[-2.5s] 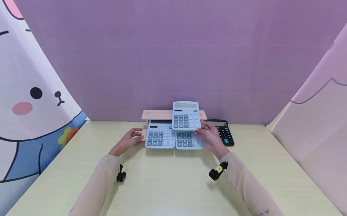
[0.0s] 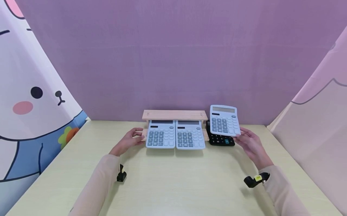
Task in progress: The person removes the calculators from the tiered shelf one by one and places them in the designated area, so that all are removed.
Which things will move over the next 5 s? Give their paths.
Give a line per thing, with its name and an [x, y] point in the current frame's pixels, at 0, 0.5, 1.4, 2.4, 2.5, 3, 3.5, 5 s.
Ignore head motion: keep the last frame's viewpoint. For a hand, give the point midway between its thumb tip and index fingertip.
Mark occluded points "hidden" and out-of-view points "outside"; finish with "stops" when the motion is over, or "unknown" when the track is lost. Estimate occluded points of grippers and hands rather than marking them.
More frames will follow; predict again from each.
light blue calculator: [224, 121] [229, 125] [239, 131] [246, 133] stops
right hand: [236, 133] [241, 136] [252, 142] [260, 143] [260, 143] [261, 143] [260, 143] [256, 143]

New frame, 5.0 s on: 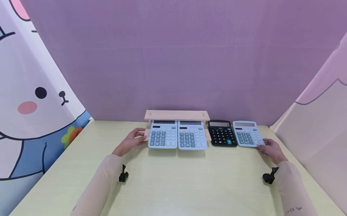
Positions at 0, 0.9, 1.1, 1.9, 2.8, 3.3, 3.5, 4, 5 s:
right hand: [259, 144] [260, 143] [261, 144] [262, 142] [242, 143] [230, 146] [226, 147] [216, 149] [205, 146]

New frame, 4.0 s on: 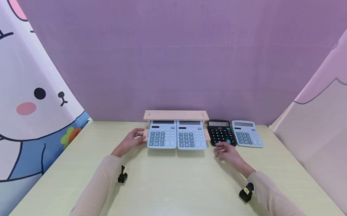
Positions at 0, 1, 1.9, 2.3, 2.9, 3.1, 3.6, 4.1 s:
right hand: [215, 149] [204, 146] [204, 145] [204, 145] [205, 146] [205, 146] [206, 147] [209, 148]

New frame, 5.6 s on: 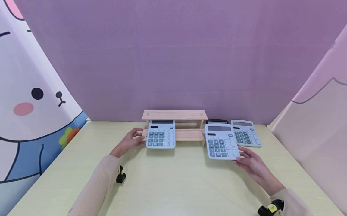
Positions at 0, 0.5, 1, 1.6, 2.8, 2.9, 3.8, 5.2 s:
light blue calculator: [222, 142] [228, 145] [228, 151] stops
right hand: [235, 154] [242, 157] [243, 161] [243, 163] [244, 165] [244, 165] [244, 165] [245, 159]

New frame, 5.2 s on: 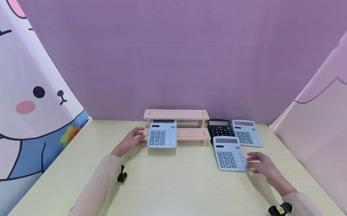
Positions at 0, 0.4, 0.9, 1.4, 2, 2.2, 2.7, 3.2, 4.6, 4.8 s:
right hand: [247, 160] [236, 155] [220, 153] [205, 152] [188, 150] [184, 148] [176, 146] stops

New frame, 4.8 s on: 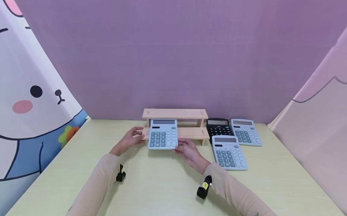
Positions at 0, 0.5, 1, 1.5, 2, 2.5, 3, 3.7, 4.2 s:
light blue calculator: [163, 134] [164, 135] [166, 135] [168, 137] [177, 137] [191, 137] [204, 136] [220, 141] [232, 144]
right hand: [175, 144] [176, 146] [178, 147] [181, 148] [190, 149] [204, 150] [218, 149] [235, 155] [249, 158]

